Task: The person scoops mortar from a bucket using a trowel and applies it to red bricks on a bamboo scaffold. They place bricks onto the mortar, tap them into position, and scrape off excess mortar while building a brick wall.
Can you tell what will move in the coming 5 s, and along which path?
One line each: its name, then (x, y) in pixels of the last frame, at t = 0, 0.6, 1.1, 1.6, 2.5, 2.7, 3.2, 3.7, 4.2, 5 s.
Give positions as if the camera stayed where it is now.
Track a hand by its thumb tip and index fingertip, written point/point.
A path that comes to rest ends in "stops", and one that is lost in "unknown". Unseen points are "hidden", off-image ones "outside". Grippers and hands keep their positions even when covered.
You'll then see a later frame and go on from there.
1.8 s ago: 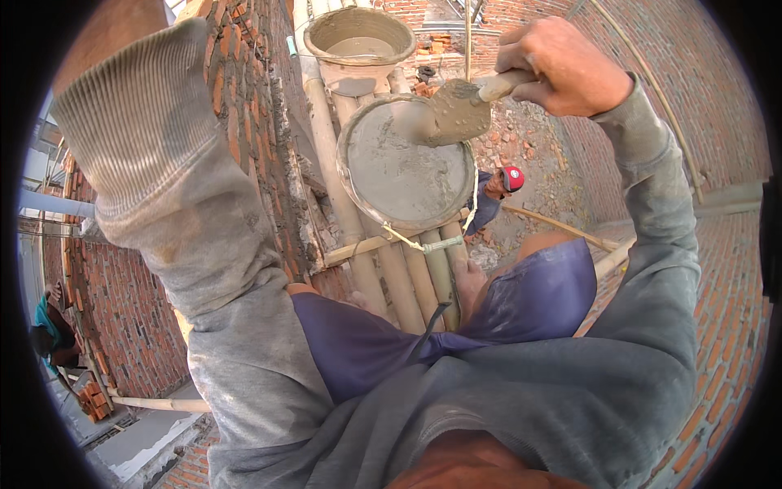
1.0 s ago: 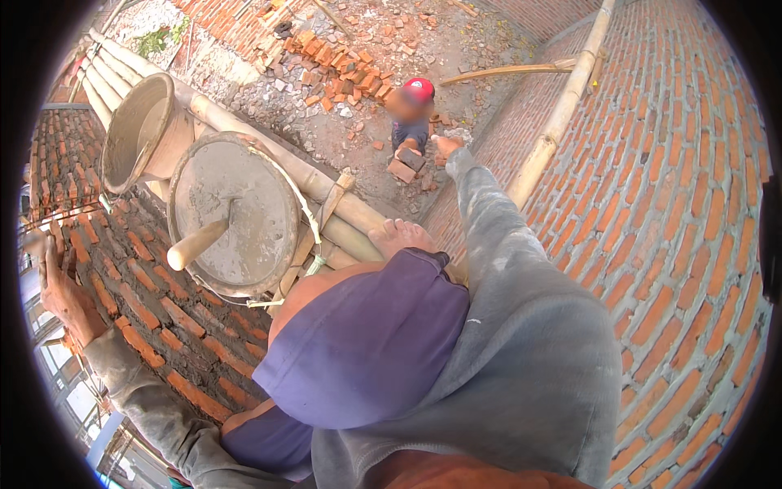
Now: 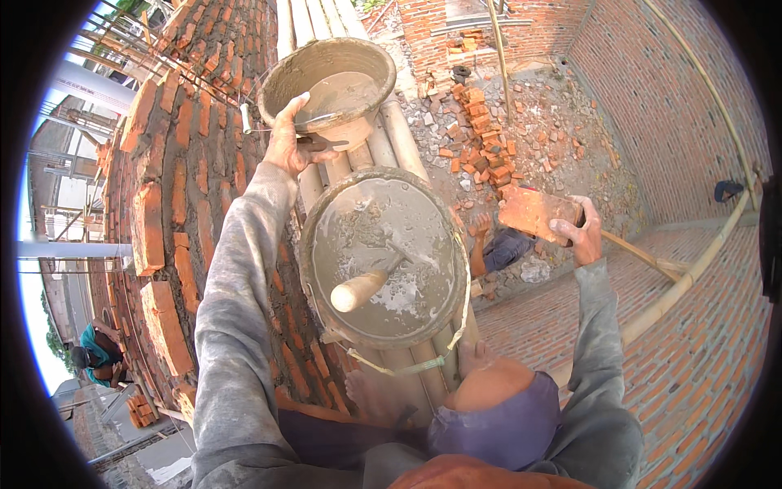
nearly empty mortar bucket: (329, 98) (329, 71) (332, 70) (331, 62) (330, 71) stops
pair of red bricks: (539, 214) (343, 137) (333, 140) stops
pair of red bricks: hidden hidden hidden hidden hidden (488, 252) (515, 271) (534, 180) (356, 154) (333, 171)
left hand: (308, 100)/(304, 120) (286, 90)/(283, 92) (288, 85)/(282, 82) (287, 64)/(281, 76) (245, 206)/(234, 201) (210, 213)/(199, 207) (246, 212)/(235, 206) (299, 205)/(302, 202) (311, 187)/(313, 169) (319, 193)/(313, 196)
right hand: (556, 225)/(566, 201) (362, 125)/(360, 124) (337, 124)/(353, 125) (501, 203)/(497, 209) (513, 225)/(515, 235) (528, 225)/(541, 234) (507, 280)/(524, 264) (550, 178)/(553, 167) (377, 137)/(373, 130) (443, 140)/(449, 145)

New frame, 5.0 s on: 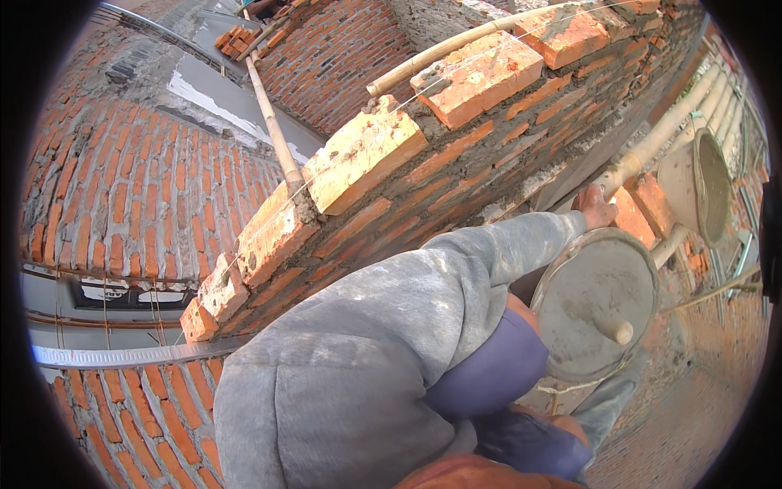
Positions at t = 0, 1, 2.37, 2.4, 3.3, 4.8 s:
pair of red bricks: (628, 218) (640, 233) stops
pair of red bricks: hidden hidden (684, 322) (689, 305) (670, 201) (675, 199)
left hand: (609, 207)/(598, 196) (657, 378)/(678, 361) (646, 175)/(637, 163) (646, 174)/(637, 163) (629, 187)/(625, 175) (647, 187)/(682, 150)
right hand: (647, 296)/(641, 300) (589, 363)/(580, 367) (678, 348)/(681, 337) (692, 330)/(692, 316) (664, 217)/(684, 218) (626, 349)/(629, 355)

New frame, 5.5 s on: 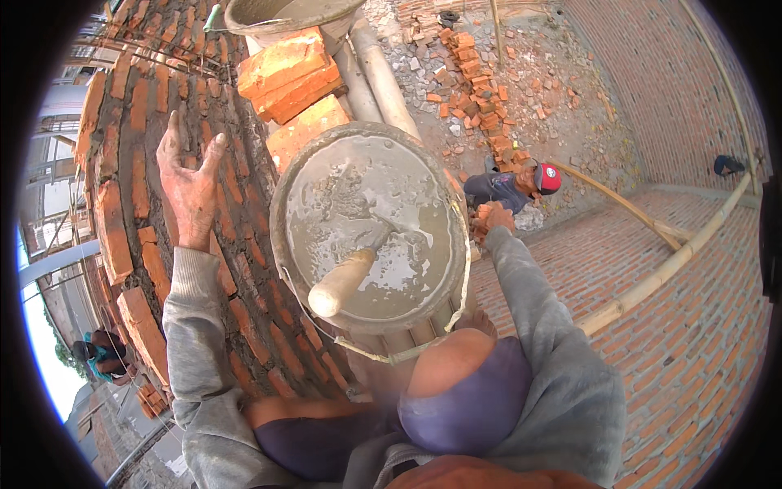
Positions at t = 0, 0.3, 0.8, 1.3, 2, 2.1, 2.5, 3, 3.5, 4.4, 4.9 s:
steel trowel with wooden handle: (351, 271) (351, 271) (351, 271) (351, 271) (374, 249) (382, 251) (501, 263) (403, 249) (390, 279) (370, 178) (422, 235)
red brick: (481, 219) (504, 211) (326, 64) (283, 116) (141, 92) (120, 99) (277, 449) (352, 467) (414, 453) (412, 431) (408, 434)
red brick: (480, 229) (509, 226) (357, 91) (308, 123) (299, 130) stops
left hand: (222, 135)/(177, 113) (247, 164)/(236, 149) (290, 146)/(227, 76) (289, 150)/(255, 103) (93, 151)/(125, 69) (76, 163)/(120, 65) (214, 454)/(266, 423) (306, 466)/(352, 441) (379, 450)/(419, 430) (367, 426)/(409, 405) (368, 428)/(411, 411)
right hand: (470, 220)/(491, 207) (505, 214)/(514, 205) (373, 37)/(358, 33) (310, 92)/(330, 67) (407, 274)/(406, 270) (415, 275)/(420, 271) (616, 272)/(606, 246) (423, 265)/(430, 252) (431, 334)/(440, 314) (411, 232)/(410, 234) (459, 358)/(477, 335)

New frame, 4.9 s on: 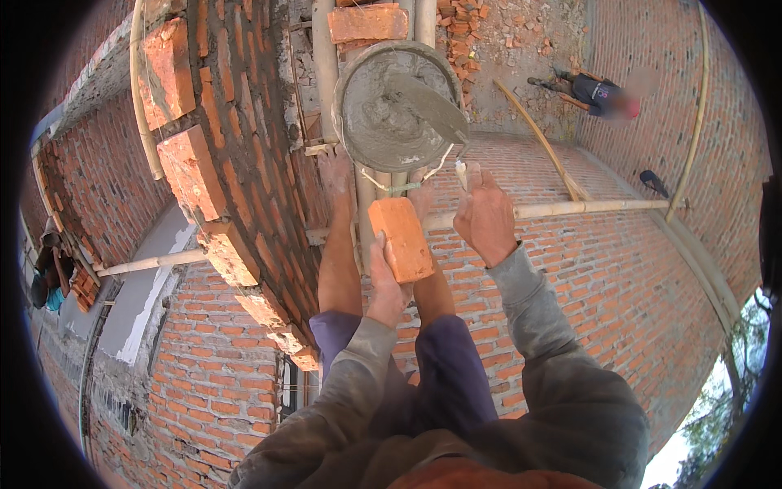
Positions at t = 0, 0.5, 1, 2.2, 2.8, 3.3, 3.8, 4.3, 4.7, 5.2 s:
steel trowel with wooden handle: (445, 125) (447, 125) (410, 142) (433, 146) (166, 102) (226, 4) (429, 131) (425, 150) (454, 160) (186, 199)
red brick: (401, 240) (404, 245) (406, 245) (405, 243) (405, 230) (405, 219) (404, 240) (389, 259) (215, 306) (150, 105)
left hand: (377, 234)/(397, 227) (382, 239)/(402, 231) (386, 236)/(403, 234) (390, 235)/(404, 233) (391, 229)/(408, 215) (388, 215)/(398, 214) (385, 233)/(402, 230) (380, 249)/(392, 252) (199, 343)/(207, 301) (143, 146)/(156, 128)
right hand: (443, 193)/(452, 184) (441, 171)/(449, 161) (414, 187)/(419, 175) (449, 182)/(460, 179) (174, 164)/(195, 170) (209, 77)/(211, 106) (438, 154)/(442, 149) (440, 186)/(445, 184) (473, 214)/(486, 210) (198, 257)/(219, 265)

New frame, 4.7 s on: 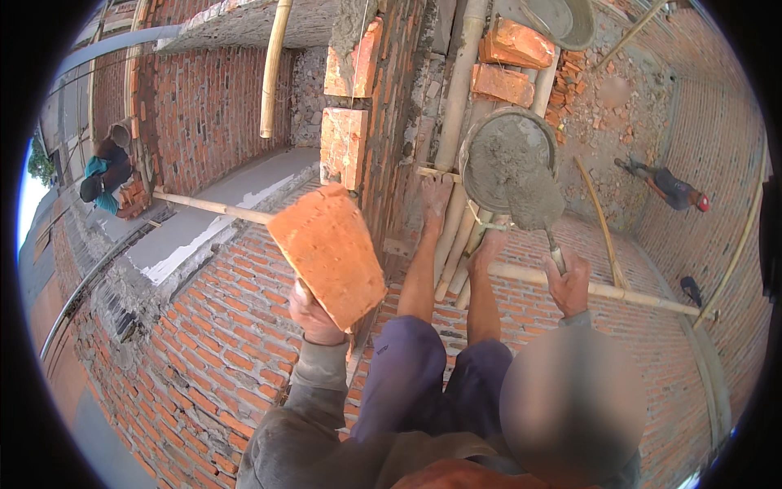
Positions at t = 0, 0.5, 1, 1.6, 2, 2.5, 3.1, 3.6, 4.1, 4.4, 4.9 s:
steel trowel with wooden handle: (541, 215) (320, 161) (332, 165) (358, 26) (382, 58) (392, 80) (367, 200) (554, 179) (460, 11) outside (481, 3)
red brick: (329, 256) (316, 72) (317, 103) (318, 102) (317, 102) (314, 103) (310, 104) (323, 79) (325, 42) (328, 34) (328, 55)
left hand: (302, 279)/(318, 250) (298, 102)/(312, 93) (303, 97)/(318, 90) (307, 98)/(319, 86) (306, 99)/(319, 88) (303, 99)/(317, 91) (300, 99)/(315, 92) (312, 72)/(322, 67) (315, 34)/(325, 33) (318, 27)/(330, 25) (315, 49)/(327, 45)
right hand: (547, 258)/(556, 259) (343, 209)/(354, 224) (347, 199)/(344, 219) (431, 50)/(426, 49) (458, 100)/(464, 103) (460, 118)/(462, 115) (378, 205)/(372, 225) (556, 241)/(563, 239) (520, 113)/(515, 69) (468, 53)/(449, 28) (522, 85)/(517, 45)

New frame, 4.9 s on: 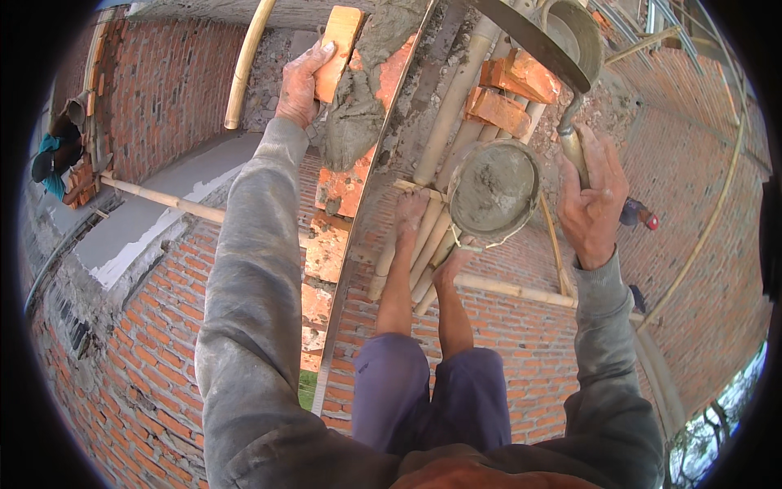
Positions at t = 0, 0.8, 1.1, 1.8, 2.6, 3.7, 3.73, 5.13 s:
steel trowel with wooden handle: (552, 64) (510, 219) (498, 215) (494, 221) (518, 212) (507, 231) (497, 232) (357, 281)
red brick: (337, 54) (287, 95) (277, 124) (277, 164) (282, 164) (304, 190) (304, 192) (302, 178)
left hand: (327, 45)/(337, 41) (277, 95)/(289, 88) (268, 122)/(279, 113) (268, 165)/(280, 154) (273, 167)/(286, 156) (290, 188)/(300, 173) (290, 189)/(300, 174) (290, 176)/(301, 161)
right hand: (564, 156)/(576, 121) (515, 257)/(518, 253) (505, 255)/(507, 245) (500, 245)/(504, 242) (526, 250)/(529, 242) (531, 284)/(540, 275) (526, 283)/(535, 272) (361, 305)/(364, 317)

